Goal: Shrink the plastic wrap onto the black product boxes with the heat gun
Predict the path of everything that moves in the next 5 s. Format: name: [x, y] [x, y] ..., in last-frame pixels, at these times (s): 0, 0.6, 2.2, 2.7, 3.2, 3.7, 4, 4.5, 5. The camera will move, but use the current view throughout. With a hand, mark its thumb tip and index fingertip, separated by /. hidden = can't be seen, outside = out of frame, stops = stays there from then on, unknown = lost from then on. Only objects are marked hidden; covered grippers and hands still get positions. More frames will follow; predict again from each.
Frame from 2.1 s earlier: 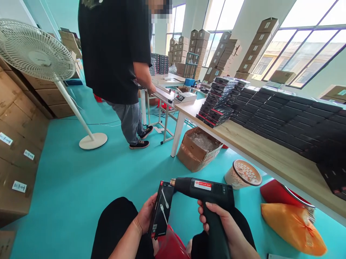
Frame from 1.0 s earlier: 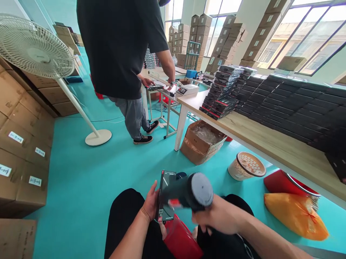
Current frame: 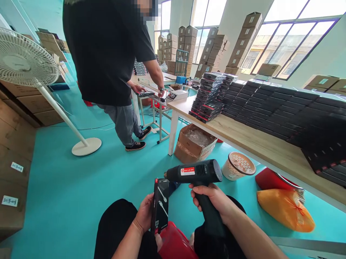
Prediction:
black heat gun: [199, 175] [187, 211] hidden [194, 188] [199, 217] [200, 197] [202, 194] [196, 193] [207, 192]
black shrink-wrapped product box: [160, 206] [159, 202] [155, 198] [156, 202] [145, 192] [146, 193] [148, 194] [143, 193] [149, 195]
left hand: [157, 193]/[162, 196] [155, 191]/[162, 192] [152, 192]/[159, 194] [151, 191]/[161, 189] [141, 188]/[145, 188] [142, 188]/[144, 190] [142, 189]/[143, 191] [141, 189]/[143, 191] [145, 192]/[148, 186]
right hand: [192, 189]/[189, 189] [199, 240]/[197, 238] unknown

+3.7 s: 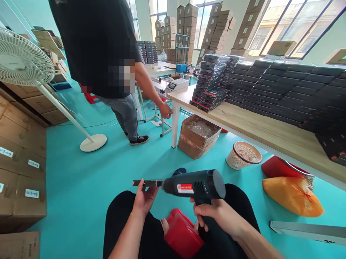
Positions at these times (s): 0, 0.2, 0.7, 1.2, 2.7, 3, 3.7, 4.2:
black heat gun: [199, 187] [201, 183] [195, 183] [206, 182] [184, 166] [201, 207] [213, 185] [201, 185]
black shrink-wrapped product box: [148, 183] [149, 184] [145, 184] [151, 186] [159, 195] [161, 192] [163, 187] [162, 187]
left hand: [143, 180]/[146, 181] [144, 180]/[145, 182] [143, 180]/[144, 182] [146, 183]/[150, 177] [156, 192]/[157, 189] unknown
right hand: [192, 206]/[189, 204] [192, 206]/[190, 205] [191, 204]/[191, 208] [202, 199]/[199, 198] [184, 188]/[184, 185] [201, 231]/[200, 233] [211, 199]/[207, 200] [191, 205]/[191, 205]

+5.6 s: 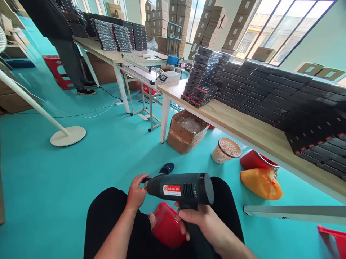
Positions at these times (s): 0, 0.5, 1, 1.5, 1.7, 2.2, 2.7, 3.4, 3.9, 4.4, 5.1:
black heat gun: [184, 191] [203, 180] [197, 181] [196, 177] [198, 170] [187, 194] [181, 169] [194, 212] [209, 182] [200, 176] [181, 192]
black shrink-wrapped product box: [148, 179] [154, 180] [153, 181] [150, 180] [149, 185] [147, 185] [147, 186] [139, 186] [147, 193] [150, 195] [148, 188]
left hand: [149, 183]/[150, 176] [148, 183]/[149, 176] [148, 184]/[150, 177] [149, 182]/[149, 178] [145, 182]/[148, 180] [143, 181]/[145, 180] [142, 181]/[145, 179] [138, 175]/[142, 179] [144, 179]/[157, 179] [147, 181]/[157, 183] [144, 178]/[153, 179]
right hand: [186, 205]/[183, 206] [192, 196]/[190, 196] [190, 197]/[188, 197] [194, 190]/[191, 189] [191, 185]/[189, 185] [189, 216]/[191, 217] [181, 190]/[181, 190] [194, 236]/[194, 247] [206, 190]/[200, 191] [197, 187]/[192, 188] [188, 210]/[188, 209]

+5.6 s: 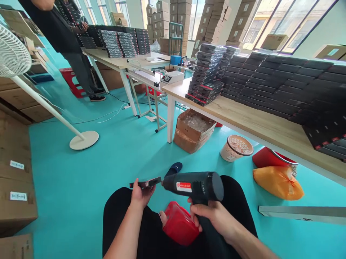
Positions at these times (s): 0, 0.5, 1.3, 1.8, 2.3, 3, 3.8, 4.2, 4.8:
black heat gun: [196, 187] [187, 192] [202, 193] [189, 159] [187, 189] [205, 191] [193, 192] [197, 175] [204, 174]
black shrink-wrapped product box: [146, 184] [144, 182] [149, 182] [155, 188] [151, 185] [151, 185] [154, 187] [159, 180] [161, 179]
left hand: [140, 178]/[144, 178] [140, 176]/[145, 172] [144, 182]/[146, 177] [151, 185]/[151, 180] [147, 183]/[147, 180] [143, 175]/[148, 177] [151, 178]/[151, 177] [160, 183]/[159, 178] [159, 182]/[158, 178]
right hand: [190, 212]/[192, 222] [189, 210]/[190, 215] [202, 216]/[199, 216] [186, 175]/[185, 175] [194, 212]/[194, 210] [202, 214]/[200, 219] [200, 213]/[199, 212] [194, 197]/[192, 194] [200, 193]/[199, 191]

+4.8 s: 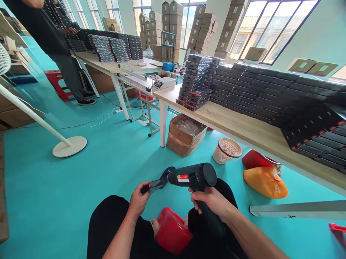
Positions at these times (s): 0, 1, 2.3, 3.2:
black heat gun: [195, 178] [189, 208] [193, 188] [184, 172]
black shrink-wrapped product box: [154, 186] [150, 193] [140, 195] [150, 200]
left hand: [151, 189]/[150, 185] [145, 186]/[144, 183] [132, 182]/[141, 183] [146, 190]/[148, 186]
right hand: [190, 198]/[190, 196] [195, 232]/[194, 231] [191, 213]/[190, 212] [179, 185]/[178, 186]

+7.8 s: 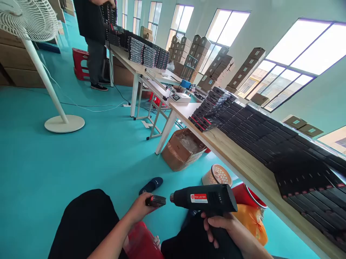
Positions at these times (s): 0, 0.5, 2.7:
black heat gun: [208, 200] [217, 215] [199, 227]
right hand: [205, 219]/[199, 218] [218, 230]/[208, 233] [198, 242]/[187, 243]

